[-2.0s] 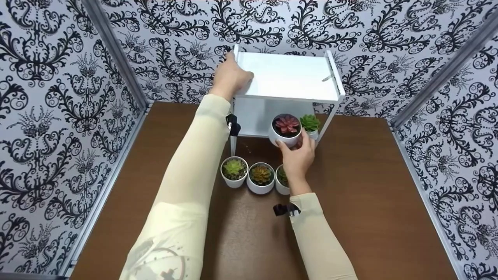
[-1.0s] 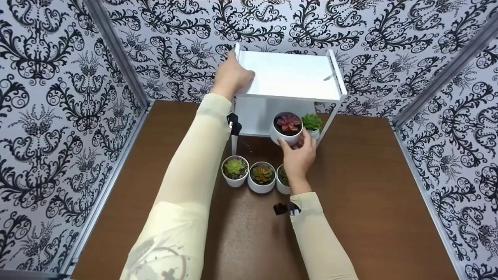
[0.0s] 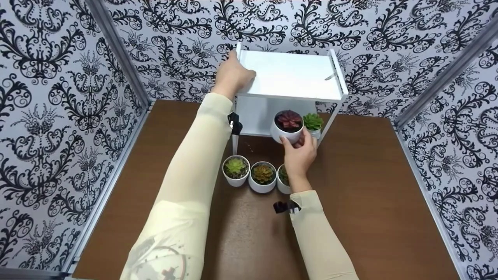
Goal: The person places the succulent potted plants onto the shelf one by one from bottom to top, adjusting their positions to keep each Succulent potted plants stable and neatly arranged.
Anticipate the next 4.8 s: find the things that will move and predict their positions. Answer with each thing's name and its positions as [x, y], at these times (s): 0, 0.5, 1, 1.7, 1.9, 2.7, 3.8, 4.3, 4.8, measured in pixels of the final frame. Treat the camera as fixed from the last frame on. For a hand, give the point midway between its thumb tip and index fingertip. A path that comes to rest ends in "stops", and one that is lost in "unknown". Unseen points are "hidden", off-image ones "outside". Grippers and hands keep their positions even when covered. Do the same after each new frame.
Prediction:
right hand: [293, 134] [293, 133] [295, 132] [297, 136] [298, 138] [295, 145] [290, 159] [290, 163] [290, 167]

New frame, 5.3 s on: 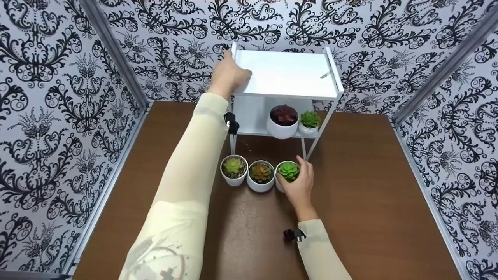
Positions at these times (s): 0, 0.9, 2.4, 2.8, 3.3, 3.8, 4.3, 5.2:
right hand: [288, 167] [288, 170] [290, 175] stops

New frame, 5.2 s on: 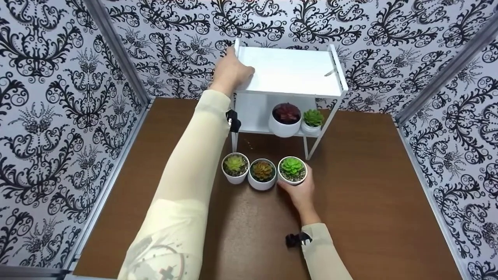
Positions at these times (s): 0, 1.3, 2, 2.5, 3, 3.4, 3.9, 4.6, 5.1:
bright green succulent in white pot with pebbles: [292, 171] [289, 163] [282, 155] [277, 148] [274, 144] [271, 143] [265, 139] [262, 135] [260, 134]
right hand: [290, 173] [287, 166] [281, 158] [275, 150] [273, 147] [270, 146] [264, 141] [261, 139] [259, 138]

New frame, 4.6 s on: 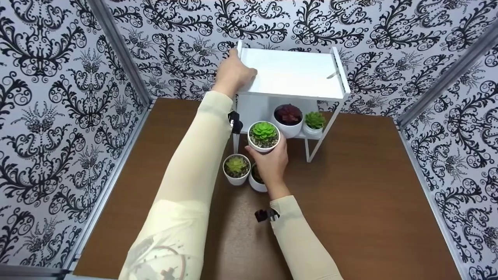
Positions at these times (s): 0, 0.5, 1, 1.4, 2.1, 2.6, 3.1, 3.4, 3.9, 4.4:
bright green succulent in white pot with pebbles: [264, 137] [262, 136] [261, 134] [260, 134] [257, 131] [259, 129] stops

